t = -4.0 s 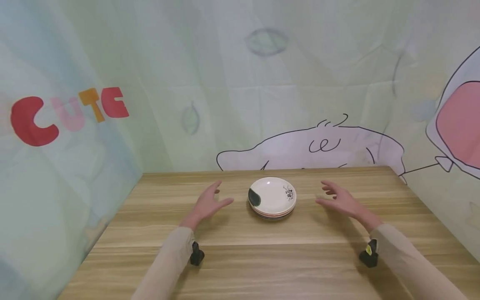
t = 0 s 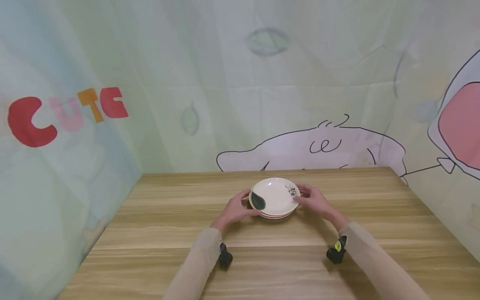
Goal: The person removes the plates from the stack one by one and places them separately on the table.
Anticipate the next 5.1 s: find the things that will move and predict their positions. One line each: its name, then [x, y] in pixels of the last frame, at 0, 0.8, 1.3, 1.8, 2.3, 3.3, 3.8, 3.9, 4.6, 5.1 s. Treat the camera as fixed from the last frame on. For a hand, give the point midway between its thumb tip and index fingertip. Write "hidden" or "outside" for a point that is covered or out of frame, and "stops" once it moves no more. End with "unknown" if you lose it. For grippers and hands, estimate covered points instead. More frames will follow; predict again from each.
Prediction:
white plate with dark green patch: [275, 196] [278, 196] [280, 194] [285, 193] [294, 188] [318, 188] [323, 191] [324, 193] [324, 201] [323, 201]
right hand: [284, 191] [287, 189] [289, 187] [294, 187] [304, 184] [327, 185] [332, 190] [332, 191] [332, 198] [331, 200]

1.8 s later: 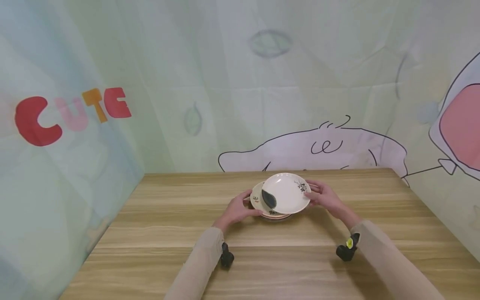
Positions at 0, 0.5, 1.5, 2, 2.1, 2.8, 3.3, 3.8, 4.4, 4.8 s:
white plate with dark green patch: [287, 193] [295, 189] [320, 189] [324, 192] [325, 193] [325, 201] stops
right hand: [295, 187] [305, 184] [328, 186] [333, 190] [334, 191] [334, 198] [332, 200] [331, 201] [333, 201] [338, 195]

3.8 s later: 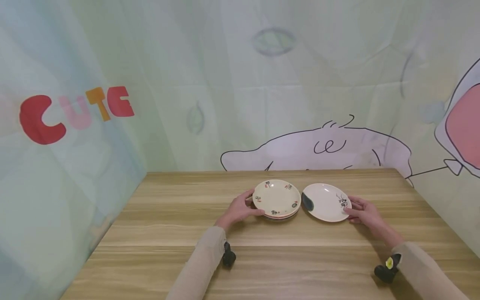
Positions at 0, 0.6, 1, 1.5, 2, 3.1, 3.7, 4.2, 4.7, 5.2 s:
right hand: [334, 201] [336, 201] [341, 195] [327, 189] [307, 189] [286, 194] [285, 194] [286, 194] [288, 193] [290, 193]

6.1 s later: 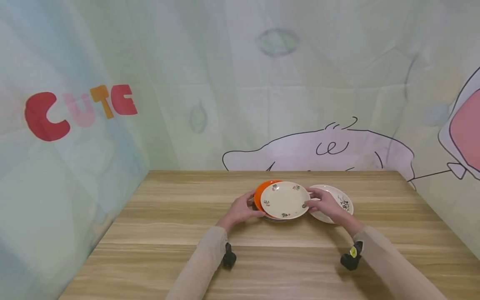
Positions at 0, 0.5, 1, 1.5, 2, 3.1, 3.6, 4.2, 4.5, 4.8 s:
cream floral plate: [286, 200] [287, 199] [293, 200] [307, 197] [322, 196] [347, 197] [362, 196] [373, 197] [377, 200] [380, 203]
right hand: [295, 195] [297, 194] [304, 193] [317, 193] [333, 194] [358, 201] [372, 203] [383, 206] [386, 210] [389, 212]

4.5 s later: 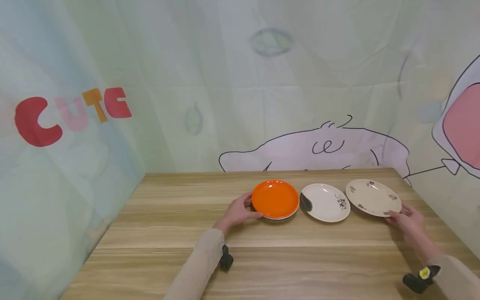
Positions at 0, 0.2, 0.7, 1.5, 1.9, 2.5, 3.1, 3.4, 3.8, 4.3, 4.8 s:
right hand: [382, 207] [386, 209] [386, 212] [385, 212] [385, 212] [388, 212] [368, 197] [348, 191] [333, 189] [313, 188] [298, 191]

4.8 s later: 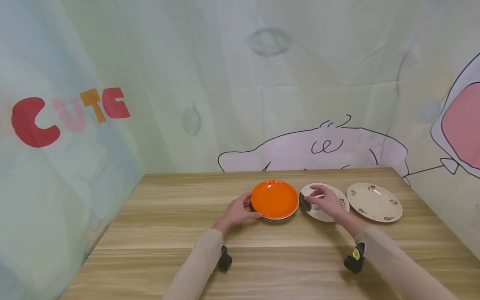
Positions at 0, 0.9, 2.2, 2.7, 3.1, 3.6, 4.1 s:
orange plate: [275, 199] [274, 199] [281, 201] [283, 200] [287, 199] [301, 200] [311, 204]
right hand: [297, 191] [284, 197] [291, 195] [295, 194] [298, 194] [311, 194] [322, 199]

